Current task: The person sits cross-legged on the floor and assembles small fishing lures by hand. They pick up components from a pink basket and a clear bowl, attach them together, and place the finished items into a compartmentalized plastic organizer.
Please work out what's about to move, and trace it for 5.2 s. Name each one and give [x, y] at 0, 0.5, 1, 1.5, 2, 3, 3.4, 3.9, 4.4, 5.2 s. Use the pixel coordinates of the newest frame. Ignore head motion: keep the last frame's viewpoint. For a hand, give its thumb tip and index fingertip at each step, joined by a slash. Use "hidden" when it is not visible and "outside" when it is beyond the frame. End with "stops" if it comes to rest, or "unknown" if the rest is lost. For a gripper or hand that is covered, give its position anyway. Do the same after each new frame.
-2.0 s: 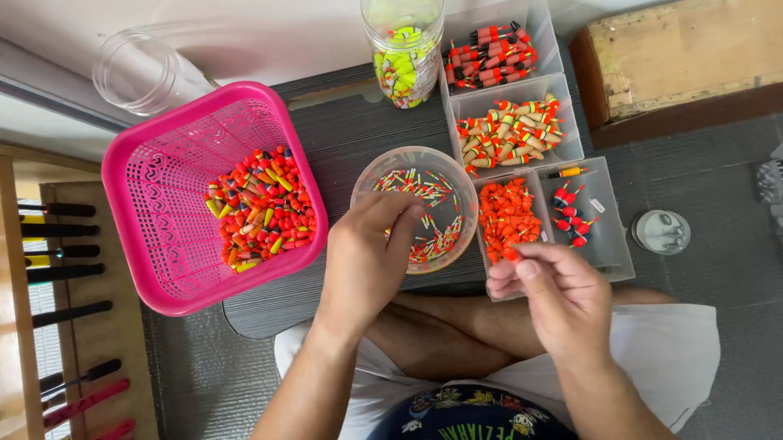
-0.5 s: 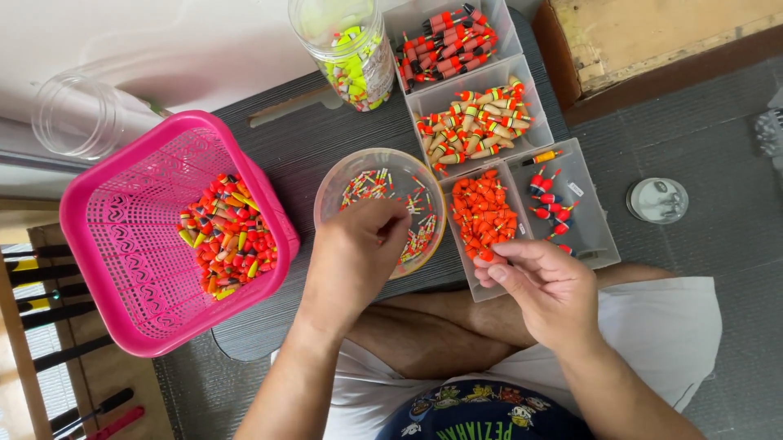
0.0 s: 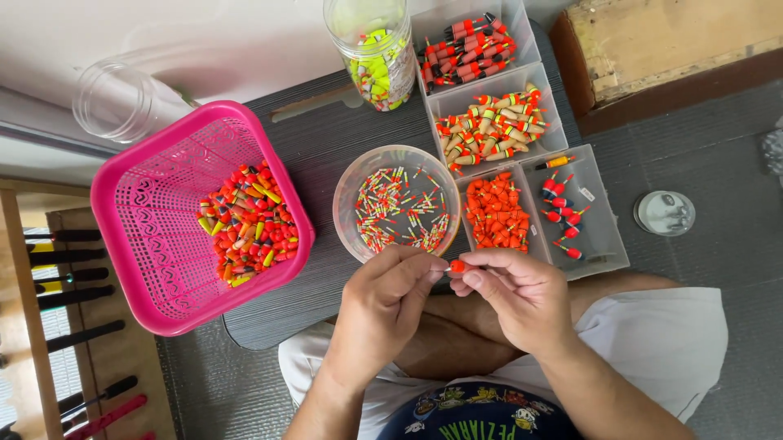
pink plastic basket: [203, 216] [203, 216] [203, 216] [203, 216] [203, 216] [203, 216] [198, 228] [208, 259] [223, 263] [238, 263]
small orange float body: [459, 266] [458, 281] [457, 303] [448, 283] [457, 289] hidden hidden hidden hidden hidden
thin striped float stem: [444, 269] [446, 283] [440, 282] [434, 281] [438, 289] hidden hidden hidden hidden hidden
left hand: [435, 271]/[441, 263] [434, 284]/[443, 279] [434, 303]/[452, 299] [418, 281]/[429, 283] [433, 286]/[434, 301] [328, 337]/[344, 302] [266, 307]/[259, 289] [279, 339]/[286, 323] [281, 354]/[285, 333] [278, 357]/[280, 342]
right hand: [469, 277]/[464, 260] [467, 289]/[461, 274] [468, 309]/[459, 296] [463, 290]/[455, 278] [473, 284]/[452, 287] [570, 200]/[565, 187] [549, 296]/[543, 288] [514, 300]/[507, 294] [348, 338]/[341, 333] [257, 249]/[245, 253]

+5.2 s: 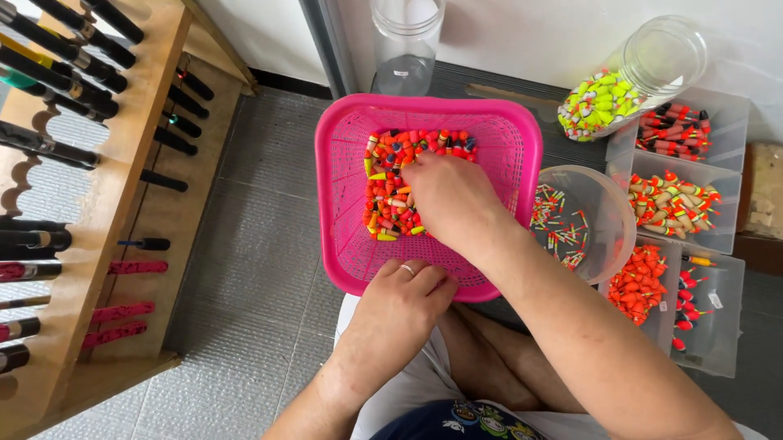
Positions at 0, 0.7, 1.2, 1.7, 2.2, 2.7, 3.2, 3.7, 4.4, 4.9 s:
pink plastic basket: [427, 196] [436, 196] [435, 187] [433, 186] [441, 184] [440, 179] [416, 154] stops
tan float body with orange tip: hidden hidden hidden hidden hidden hidden [640, 229] [685, 247] [698, 263] [697, 267]
tan float body with orange tip: hidden hidden hidden hidden hidden hidden [613, 244] [669, 266] hidden hidden
left hand: [440, 297]/[449, 285] [439, 297]/[445, 294] [441, 295]/[440, 298] [454, 296]/[450, 299] [451, 295]/[447, 303] [442, 286]/[440, 298] [503, 276]/[518, 243] [580, 263]/[608, 242] [556, 230]/[564, 231] [554, 223]/[554, 229]
right hand: [437, 192]/[419, 190] [400, 170]/[390, 172] [394, 151]/[387, 147] [375, 173]/[380, 177] [381, 160]/[381, 156] [386, 173]/[392, 170] [627, 241]/[606, 226] [704, 245]/[652, 228] [692, 263]/[674, 248] [695, 270]/[688, 254]

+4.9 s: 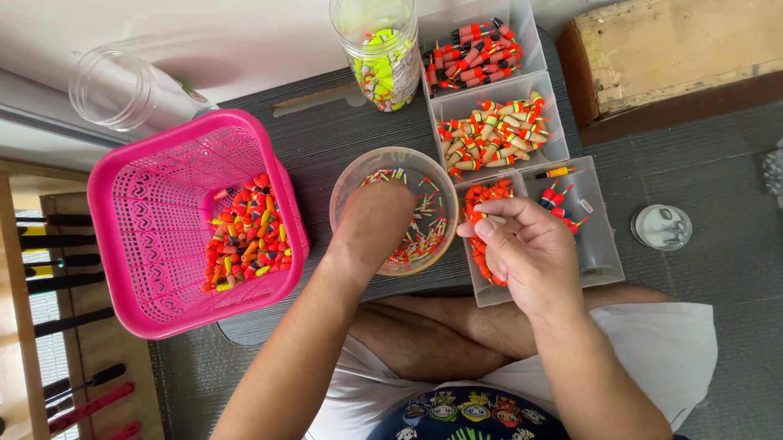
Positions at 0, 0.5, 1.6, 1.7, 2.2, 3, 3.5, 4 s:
tan float body with orange tip: [485, 220] [471, 225] [422, 253] [421, 254] [424, 262] [429, 275] [427, 288] [433, 297]
thin striped float stem: hidden hidden [400, 257] [400, 259] [404, 266] [412, 277] [414, 287] [420, 299]
left hand: [391, 212]/[396, 217] [388, 212]/[396, 212] [385, 264]/[388, 264] [387, 266]/[388, 267] [388, 273]/[393, 275] [394, 281]/[399, 281] [389, 292]/[403, 293] [392, 303]/[402, 313]
right hand: [480, 226]/[477, 208] [479, 233]/[470, 214] [433, 255]/[419, 243] [430, 256]/[418, 246] [434, 266]/[423, 253] [435, 276]/[429, 277] [433, 284]/[416, 289] [439, 285]/[443, 315]

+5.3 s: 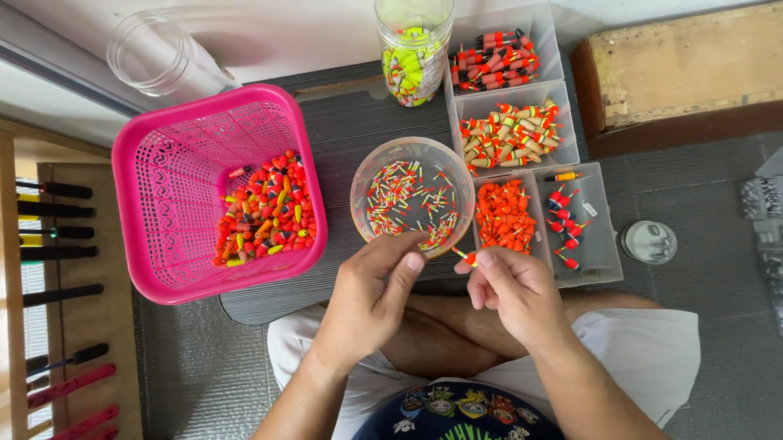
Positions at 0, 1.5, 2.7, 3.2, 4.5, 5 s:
tan float body with orange tip: hidden hidden [542, 224] [528, 242] [456, 249] [455, 268]
thin striped float stem: hidden hidden hidden hidden [445, 248] [443, 268]
left hand: [415, 254]/[432, 231] [440, 287]/[440, 296] [407, 258]/[414, 239] [394, 190]/[397, 194] [433, 255]/[442, 253] [422, 278]/[431, 286]
right hand: [484, 254]/[460, 269] [459, 291]/[479, 318] [543, 232]/[539, 192] [534, 254]/[519, 225] [469, 253]/[458, 241] [468, 269]/[459, 262]

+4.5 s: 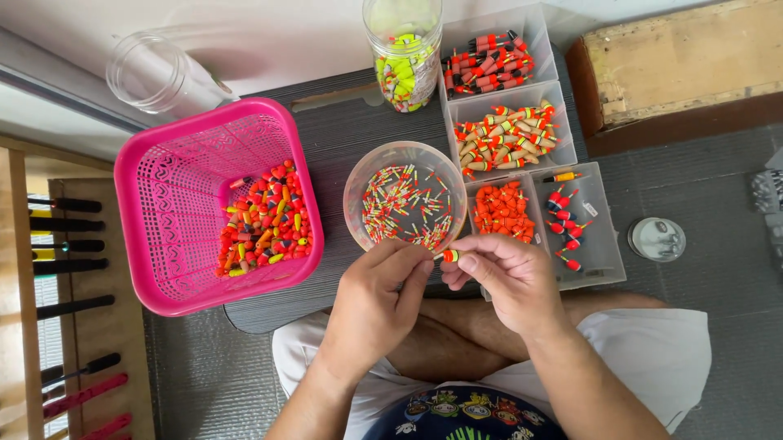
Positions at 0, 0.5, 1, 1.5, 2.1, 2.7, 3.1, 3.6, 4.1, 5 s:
tan float body with orange tip: [451, 255] [450, 274] [453, 264] [449, 279] hidden hidden hidden hidden hidden hidden
thin striped float stem: [438, 255] [437, 276] [434, 266] [438, 280] hidden hidden hidden hidden hidden hidden
left hand: [426, 263]/[435, 261] [415, 286]/[424, 294] [423, 272]/[430, 258] [432, 281]/[430, 293] [414, 290]/[417, 249] [209, 256]/[204, 233] [239, 222]/[231, 208] [257, 203]/[260, 207] [233, 197]/[240, 204] [237, 210]/[249, 204]
right hand: [464, 259]/[453, 247] [463, 276]/[453, 269] [466, 260]/[456, 259] [461, 276]/[456, 287] [521, 152]/[539, 186] [593, 280]/[585, 278] [524, 337]/[519, 336] [505, 341]/[503, 341] [497, 341]/[496, 341] [486, 344]/[485, 343]

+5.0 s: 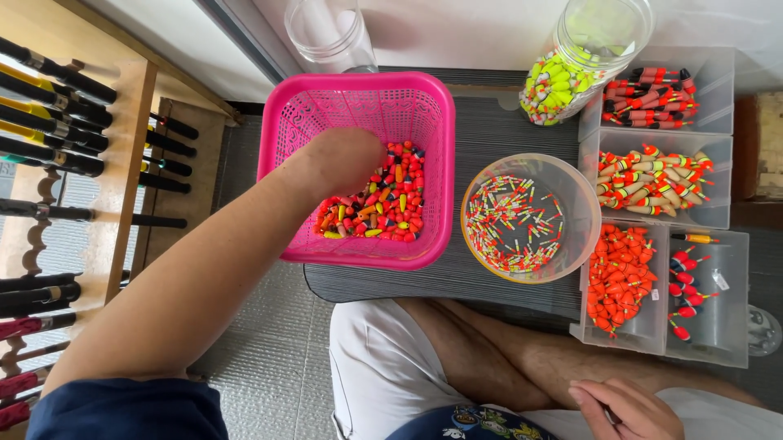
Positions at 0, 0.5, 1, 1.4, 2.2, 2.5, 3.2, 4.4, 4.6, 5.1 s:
tan float body with orange tip: hidden hidden hidden [405, 165] [551, 366] [556, 365] [558, 370] [526, 394] [552, 431] [698, 397]
tan float body with orange tip: hidden hidden hidden hidden hidden hidden hidden outside outside [666, 408]
left hand: [352, 175]/[363, 172] [363, 179]/[378, 174] [360, 196]/[357, 174] [412, 169]/[369, 175] [313, 165]/[324, 172] [356, 149]/[358, 156] [384, 161]/[369, 166] outside outside [521, 433]/[534, 414]
right hand: [576, 384]/[576, 382] [574, 383]/[576, 383] [572, 381]/[572, 382] [579, 380]/[573, 379] [556, 375]/[554, 356] [558, 371]/[559, 355] [561, 380]/[564, 362] [532, 416]/[523, 397] outside/[552, 433] [700, 421]/[702, 392]

